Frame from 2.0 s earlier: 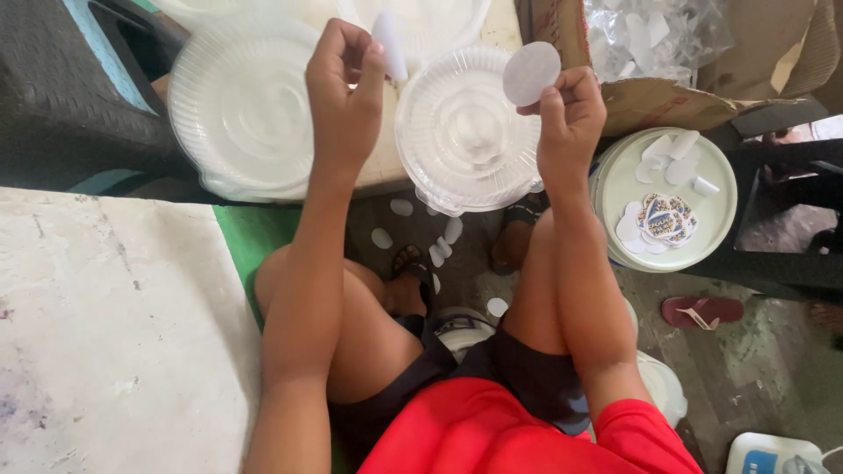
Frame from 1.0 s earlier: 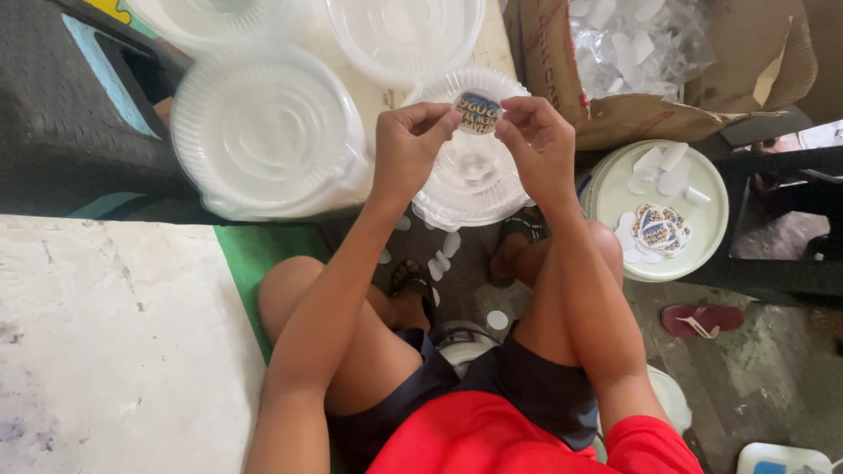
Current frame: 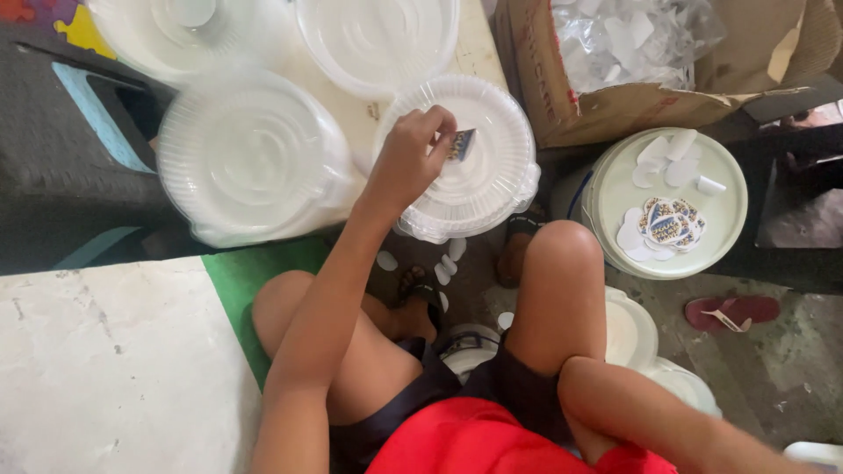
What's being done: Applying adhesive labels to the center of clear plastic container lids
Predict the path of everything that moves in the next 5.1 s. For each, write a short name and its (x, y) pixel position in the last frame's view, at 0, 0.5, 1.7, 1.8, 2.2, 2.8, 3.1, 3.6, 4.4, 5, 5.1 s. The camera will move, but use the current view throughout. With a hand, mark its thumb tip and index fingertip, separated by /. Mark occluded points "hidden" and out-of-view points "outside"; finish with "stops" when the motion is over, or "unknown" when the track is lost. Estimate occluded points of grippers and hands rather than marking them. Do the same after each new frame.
round printed sticker: (460, 145) (463, 148) (453, 148) (464, 140) (502, 128) (503, 142) (466, 161) (456, 159) (455, 154) stops
clear plastic lid: (457, 155) (457, 155) (457, 155) (457, 155) (451, 156) (447, 139) (449, 137) (451, 139) (452, 140) (442, 150) (442, 147)
left hand: (448, 138)/(454, 134) (454, 137)/(477, 130) (434, 142)/(432, 140) (418, 129)/(418, 117) (415, 102)/(396, 105) (432, 129)/(378, 72) (439, 129)/(387, 66) (456, 154)/(394, 65) (454, 154)/(397, 65) (447, 153)/(390, 63) (447, 151)/(389, 59)
right hand: (530, 126)/(528, 88) (484, 140)/(481, 122) (476, 137)/(475, 140) (490, 123)/(490, 137) (525, 125)/(522, 131) (528, 142)/(525, 149) (491, 150)/(494, 159) (482, 147)/(484, 154) (479, 144)/(482, 151) (456, 155)/(509, 91) (457, 160)/(512, 94)

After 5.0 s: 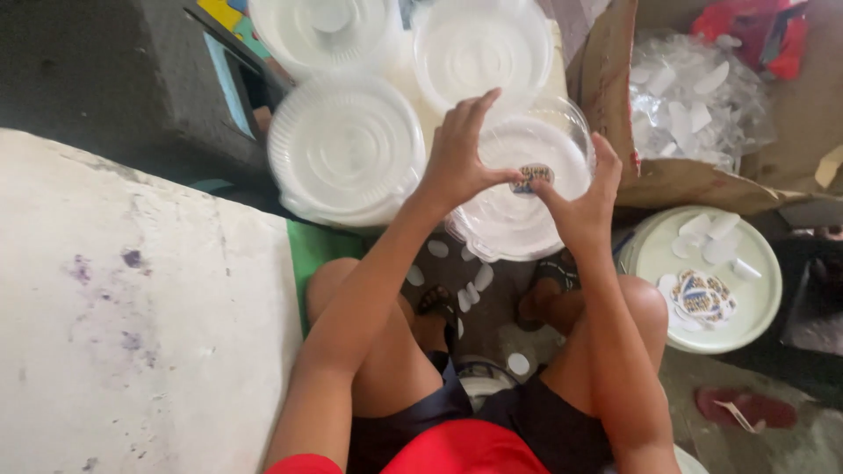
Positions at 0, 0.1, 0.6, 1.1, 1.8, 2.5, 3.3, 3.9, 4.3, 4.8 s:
round printed sticker: (531, 179) (532, 177) (533, 179) (539, 172) (590, 113) hidden hidden hidden hidden hidden
clear plastic lid: (522, 174) (522, 172) (529, 174) (542, 180) (559, 131) (524, 94) (345, 137) (340, 146) stops
left hand: (527, 177)/(500, 91) (527, 175)/(500, 88) (528, 153)/(498, 89) (496, 128)/(484, 108) (469, 152)/(442, 119) (409, 151)/(421, 147) (298, 162)/(294, 163) (426, 164)/(410, 147) (431, 173)/(395, 131) (521, 248)/(528, 254)
right hand: (536, 180)/(596, 136) (535, 185)/(597, 139) (557, 186)/(604, 156) (598, 171)/(614, 155) (646, 146)/(613, 133) (761, 179)/(712, 135) (753, 205)/(748, 185) (731, 229)/(723, 207) (706, 250)/(722, 243) (653, 298)/(653, 285)

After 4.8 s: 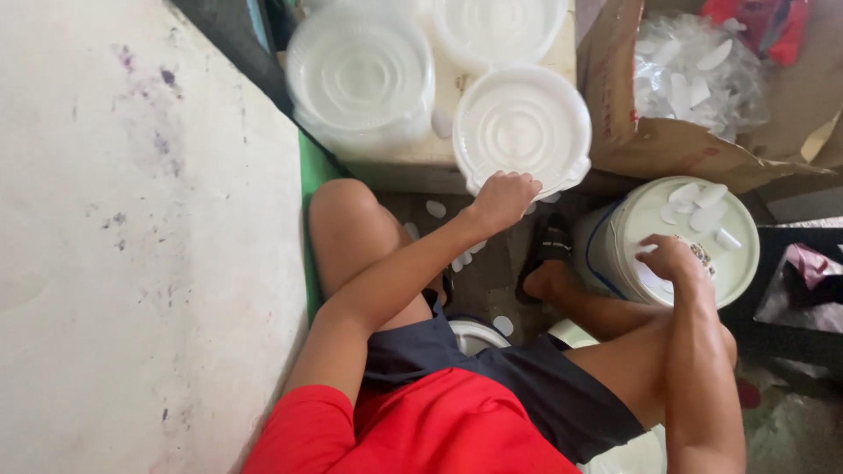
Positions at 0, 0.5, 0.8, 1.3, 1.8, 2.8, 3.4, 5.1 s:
clear plastic lid: (522, 132) (515, 128) (519, 125) (533, 120) (551, 110) outside (585, 46) (564, 24)
left hand: (517, 193)/(524, 200) (534, 198)/(514, 200) (529, 206)/(519, 198) (537, 192)/(550, 179) (553, 175)/(564, 164) outside/(436, 3) (471, 48)/(486, 58) (437, 13)/outside
right hand: (637, 256)/(639, 246) (640, 268)/(666, 244) (651, 264)/(673, 246) (643, 259)/(673, 242) (626, 177)/(657, 157) (599, 103)/(632, 76) (617, 136)/(625, 88) unknown

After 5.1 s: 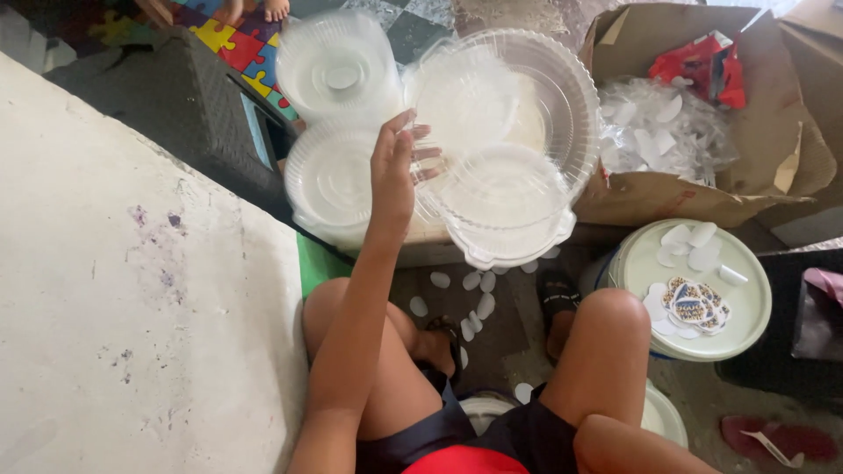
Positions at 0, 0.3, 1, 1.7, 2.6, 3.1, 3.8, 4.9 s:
clear plastic lid: (503, 128) (499, 127) (543, 161) (550, 134) (508, 159) (515, 194) (510, 195) (506, 164)
left hand: (401, 129)/(411, 112) (397, 128)/(406, 111) (487, 187)/(475, 132) (537, 214)/(527, 149) (471, 166)/(440, 118) (495, 179)/(468, 142) (474, 175)/(447, 153) (468, 184)/(435, 141)

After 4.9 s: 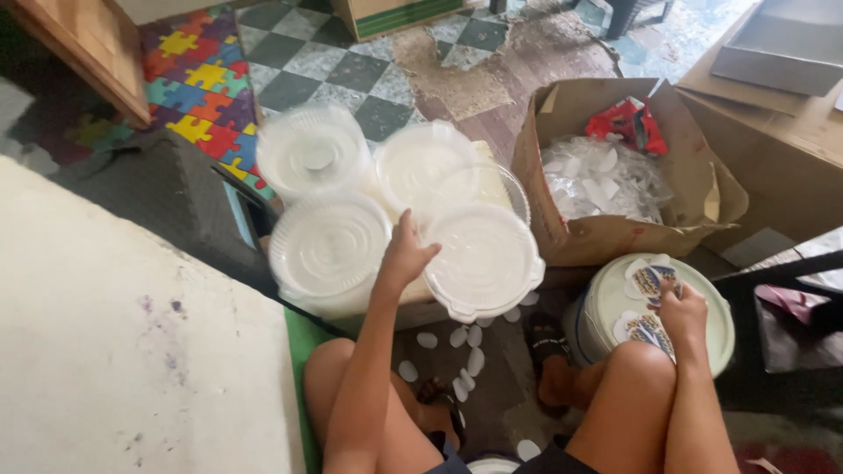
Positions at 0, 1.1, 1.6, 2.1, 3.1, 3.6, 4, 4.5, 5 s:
clear plastic lid: (472, 224) (480, 256) stops
round printed sticker: (651, 278) (677, 324) (629, 232) (468, 233) (487, 256) (484, 242) (480, 238) (468, 229) (463, 231)
left hand: (440, 245)/(407, 210) (436, 233)/(422, 215) (434, 217)/(436, 213) (481, 243)/(467, 248) (485, 254)/(482, 254) (489, 256)/(484, 256) (486, 253)/(482, 251) (476, 238)/(469, 239) (466, 234)/(465, 225)
right hand: (663, 279)/(654, 288) (681, 321)/(685, 331) (629, 247)/(616, 250) (462, 255)/(461, 257) (489, 253)/(485, 252) (488, 252)/(484, 248) (484, 249)/(482, 245) (473, 241)/(470, 239) (464, 240)/(461, 238)

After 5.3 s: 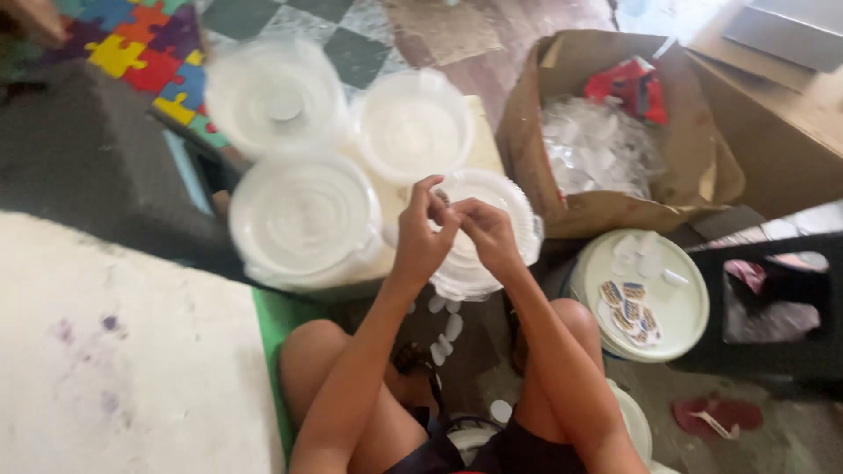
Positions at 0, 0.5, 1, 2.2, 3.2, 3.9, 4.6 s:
left hand: (452, 212)/(441, 178) (444, 213)/(430, 165) (433, 209)/(409, 158) (429, 203)/(397, 150) (434, 201)/(424, 156) (434, 196)/(425, 158) (428, 201)/(418, 161)

